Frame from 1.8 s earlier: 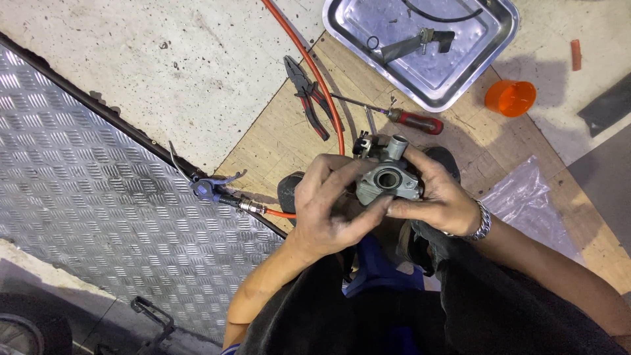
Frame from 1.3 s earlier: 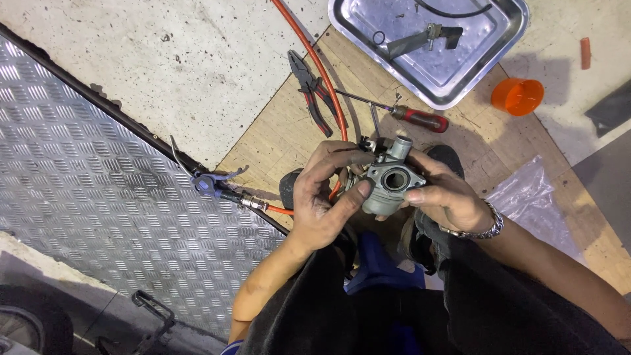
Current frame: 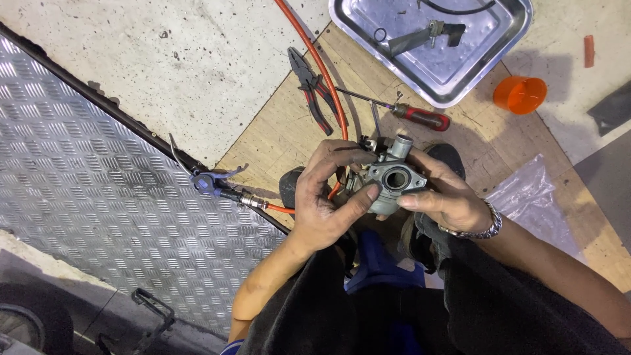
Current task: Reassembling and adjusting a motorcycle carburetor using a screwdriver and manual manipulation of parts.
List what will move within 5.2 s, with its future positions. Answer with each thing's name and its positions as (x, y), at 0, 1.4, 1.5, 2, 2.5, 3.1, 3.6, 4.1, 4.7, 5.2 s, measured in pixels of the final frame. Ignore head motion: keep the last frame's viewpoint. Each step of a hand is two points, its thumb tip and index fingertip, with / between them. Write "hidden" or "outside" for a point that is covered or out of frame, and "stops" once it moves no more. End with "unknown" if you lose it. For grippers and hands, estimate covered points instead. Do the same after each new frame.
left hand: (379, 185)/(371, 154) (394, 187)/(364, 126) (390, 190)/(367, 130) (387, 188)/(365, 132) (389, 186)/(365, 136) (393, 182)/(365, 135) (402, 183)/(370, 134) (384, 175)/(367, 136) (376, 172)/(367, 138) (383, 187)/(367, 138)
right hand: (402, 208)/(379, 156) (392, 202)/(379, 154) (392, 202)/(380, 154) (400, 193)/(381, 155) (398, 196)/(378, 160) (407, 160)/(380, 158) (407, 154)/(396, 179) (398, 161)/(373, 160) (392, 183)/(373, 154) (391, 180)/(372, 152)

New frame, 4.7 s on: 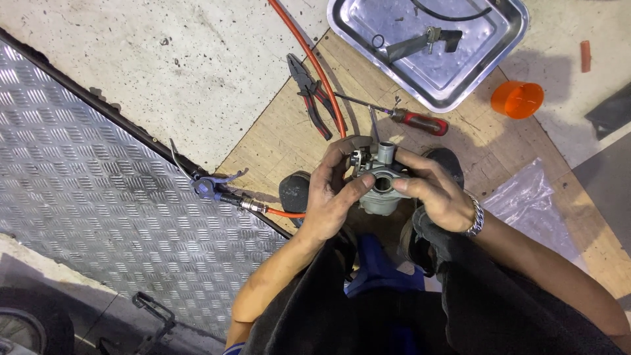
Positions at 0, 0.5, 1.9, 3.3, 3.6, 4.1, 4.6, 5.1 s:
grey metal carburetor: (378, 178) (378, 176) (413, 155) (493, 210) (450, 242) (418, 169) (440, 176) (439, 191)
small black rubber O-ring: (378, 40) (378, 40) (378, 40) (409, 187) (391, 173) (412, 179) (435, 186) (462, 195)
left hand: (374, 177)/(365, 143) (381, 192)/(365, 144) (404, 195)/(383, 140) (408, 179)/(391, 171) (383, 170)/(373, 145) (366, 131)/(368, 129) (410, 191)/(403, 187) (450, 207)/(453, 194)
right hand: (390, 188)/(371, 159) (389, 185)/(370, 157) (402, 191)/(425, 120) (471, 240)/(475, 188) (456, 253)/(460, 209) (413, 208)/(440, 131) (447, 190)/(435, 146) (446, 183)/(422, 147)

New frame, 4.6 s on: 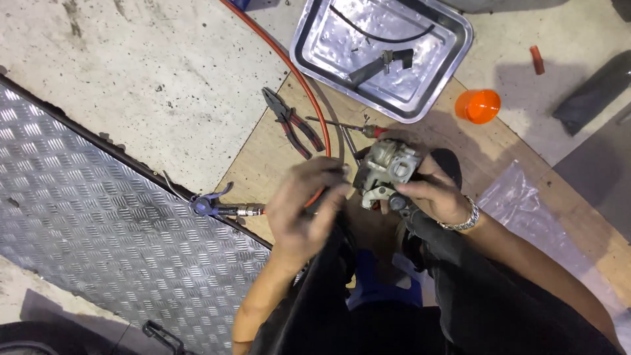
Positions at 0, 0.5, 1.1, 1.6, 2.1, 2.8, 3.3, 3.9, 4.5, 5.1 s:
grey metal carburetor: (387, 174) (385, 185) (382, 194) (380, 198) (380, 200) (375, 201) (374, 204) (378, 202) (421, 174) (419, 175)
black rubber elbow fitting with metal clamp: (399, 57) (399, 57) (399, 57) (399, 57) (399, 57) (399, 57) (399, 57) (399, 57) (406, 60) (390, 137)
small black rubber O-ring: (364, 175) (383, 181) (383, 188) (383, 192) (383, 192) (378, 195) (374, 197) (378, 193) (437, 164) (432, 168)
left hand: (348, 185)/(341, 181) (383, 196)/(380, 183) (382, 202)/(369, 175) (382, 200)/(371, 174) (378, 193)/(369, 176) (380, 194)/(364, 180) (381, 211)/(365, 186) (379, 199)/(367, 181) (397, 71)/(398, 44) (401, 148)/(390, 121)
right hand: (393, 185)/(382, 147) (397, 180)/(378, 151) (394, 177)/(363, 148) (394, 201)/(367, 157) (387, 202)/(360, 158) (378, 206)/(355, 163) (378, 208)/(357, 181) (391, 200)/(369, 186) (445, 163)/(428, 147) (449, 162)/(427, 143)

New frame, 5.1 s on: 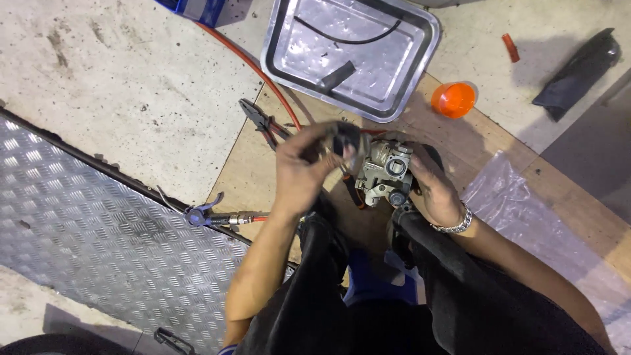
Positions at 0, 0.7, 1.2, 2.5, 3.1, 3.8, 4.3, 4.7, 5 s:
grey metal carburetor: (386, 174) (375, 176) (375, 174) (379, 179) (386, 185) (382, 184) (369, 185) (373, 181) (373, 175)
black rubber elbow fitting with metal clamp: (345, 141) (347, 172) (356, 175) (377, 194) (377, 188) (373, 169) (311, 156) (361, 177) (359, 180)
small black rubber O-ring: (395, 167) hidden hidden hidden hidden hidden (379, 174) hidden hidden
left hand: (356, 151)/(345, 125) (359, 180)/(349, 159) (369, 183)/(352, 164) (378, 193)/(368, 171) (377, 194)/(368, 171) (379, 185)/(361, 154) (332, 175)/(310, 151) (369, 191)/(352, 159) (367, 183)/(357, 159)
right hand: (413, 159)/(394, 141) (394, 159)/(375, 130) (390, 159)/(374, 130) (397, 162)/(376, 138) (413, 167)/(383, 160) (414, 172)/(390, 185) (391, 161)/(362, 176) (395, 168)/(377, 140) (392, 164)/(376, 137)

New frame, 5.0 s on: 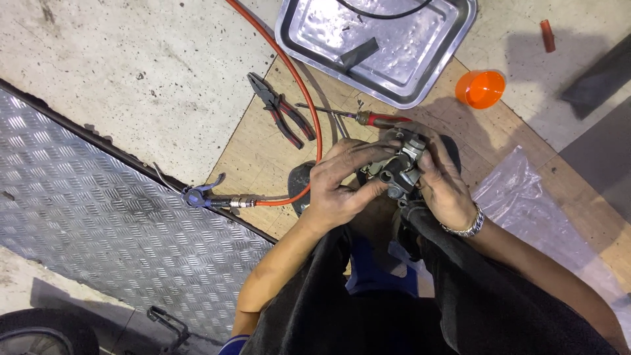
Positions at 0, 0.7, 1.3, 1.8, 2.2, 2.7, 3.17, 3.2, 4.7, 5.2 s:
grey metal carburetor: (399, 166) (400, 172) (400, 172) (396, 171) (398, 176) (396, 178) (388, 174) stops
black rubber elbow fitting with metal clamp: (397, 173) (405, 173) (410, 167) (412, 188) (414, 198) (408, 196) (405, 190) (404, 188) (355, 164) (359, 177)
left hand: (401, 176)/(392, 149) (407, 179)/(397, 151) (408, 177)/(396, 147) (389, 197)/(382, 161) (390, 196)/(386, 163) (395, 193)/(391, 169) (385, 194)/(372, 148) (382, 194)/(367, 146) (371, 178)/(358, 151) (377, 187)/(365, 164)
right hand: (424, 155)/(405, 124) (415, 167)/(401, 147) (415, 172)/(392, 156) (410, 189)/(402, 132) (419, 193)/(398, 131) (415, 192)/(394, 132) (407, 187)/(392, 143) (414, 183)/(394, 143) (426, 158)/(401, 137) (414, 154)/(387, 126)

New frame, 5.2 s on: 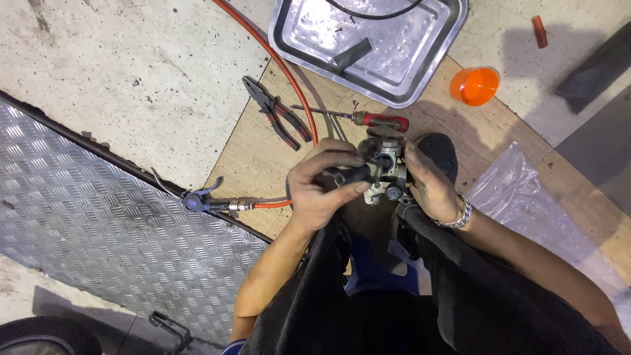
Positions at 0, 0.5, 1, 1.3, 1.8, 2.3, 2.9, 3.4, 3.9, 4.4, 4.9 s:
black rubber elbow fitting with metal clamp: (355, 176) (370, 176) (376, 177) (384, 190) (389, 197) (387, 196) (382, 186) (384, 179) (386, 163) (391, 181) (392, 203)
left hand: (373, 185)/(361, 162) (378, 180)/(375, 162) (379, 187)/(373, 159) (382, 199)/(366, 161) (383, 192)/(373, 169) (378, 193)/(372, 168) (374, 186)/(368, 162) (376, 183)/(368, 157) (381, 176)/(369, 146) (380, 184)/(370, 158) (381, 196)/(376, 174)
right hand: (410, 151)/(383, 124) (403, 151)/(383, 122) (401, 156)/(380, 127) (408, 159)/(380, 127) (409, 168)/(383, 133) (405, 174)/(378, 142) (405, 163)/(377, 142) (410, 160)/(376, 151) (410, 152)/(379, 154) (404, 153)/(368, 140) (400, 204)/(369, 136)

